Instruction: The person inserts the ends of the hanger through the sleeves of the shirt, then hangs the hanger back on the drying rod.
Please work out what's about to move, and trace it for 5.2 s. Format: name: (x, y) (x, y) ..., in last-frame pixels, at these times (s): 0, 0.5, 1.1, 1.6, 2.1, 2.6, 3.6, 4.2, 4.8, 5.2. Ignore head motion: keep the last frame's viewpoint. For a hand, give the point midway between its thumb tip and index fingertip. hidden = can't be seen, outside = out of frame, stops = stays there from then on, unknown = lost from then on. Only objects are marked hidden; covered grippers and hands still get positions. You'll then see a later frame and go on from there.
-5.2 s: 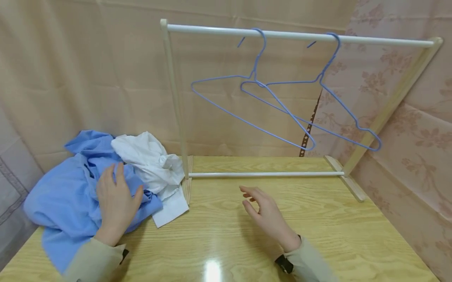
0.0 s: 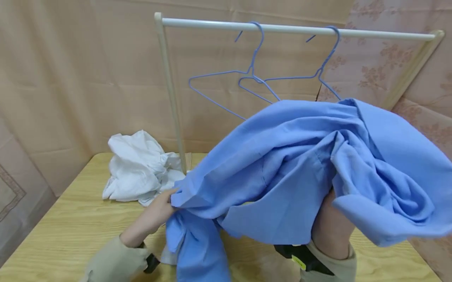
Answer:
light blue collared shirt: (304, 168) (314, 180) (243, 197) (235, 206) (232, 207) (220, 209) (219, 205) (218, 208) (218, 203) (220, 200)
left hand: (190, 196) (221, 164) (213, 166) (221, 193) (203, 179) (181, 172) (174, 166) (177, 170) (174, 160) (177, 150)

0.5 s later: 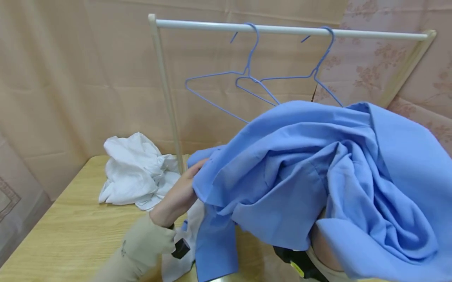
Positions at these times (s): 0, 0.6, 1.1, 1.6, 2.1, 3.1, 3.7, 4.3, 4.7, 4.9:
light blue collared shirt: (311, 180) (240, 199) (233, 207) (229, 208) (217, 211) (216, 206) (215, 209) (216, 204) (218, 201) (221, 197)
left hand: (218, 166) (210, 167) (218, 194) (199, 181) (178, 174) (170, 168) (173, 172) (171, 162) (174, 152) (177, 139)

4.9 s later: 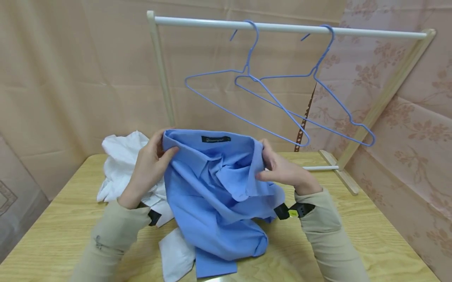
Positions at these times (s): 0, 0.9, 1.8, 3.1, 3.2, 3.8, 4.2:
light blue collared shirt: (220, 196) (219, 206) (220, 213) (223, 212) stops
left hand: (176, 138) (183, 153) (189, 163) (192, 160) (192, 160) (195, 162) (195, 163)
right hand: (254, 162) (245, 159) (247, 169) (268, 90) (266, 84) (248, 71) (252, 66)

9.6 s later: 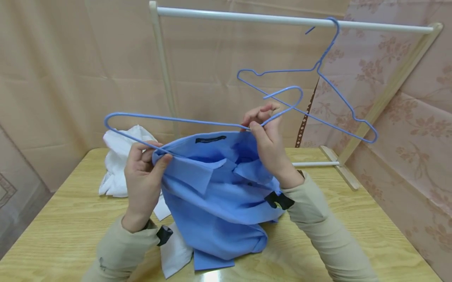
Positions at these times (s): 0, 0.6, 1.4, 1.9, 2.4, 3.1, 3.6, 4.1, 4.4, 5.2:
light blue collared shirt: (219, 197) (223, 197) (227, 199) (230, 199) (237, 210) (252, 211) (253, 212) (252, 210) (251, 208) (247, 202)
blue wire hanger: (226, 145) (237, 142) (245, 147) (255, 153) (255, 184) (254, 182) (253, 179) (254, 177) (254, 171) (246, 164)
left hand: (167, 151) (185, 155) (194, 171) (179, 162) (175, 159) (181, 152) (204, 169) (195, 170) (191, 171) (182, 164)
right hand: (258, 118) (273, 113) (277, 118) (286, 131) (264, 162) (256, 162) (253, 158) (254, 158) (264, 145) (276, 144)

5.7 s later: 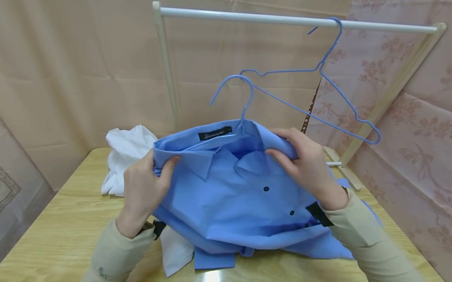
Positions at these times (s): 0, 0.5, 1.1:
right hand: (271, 141) (289, 138) unknown

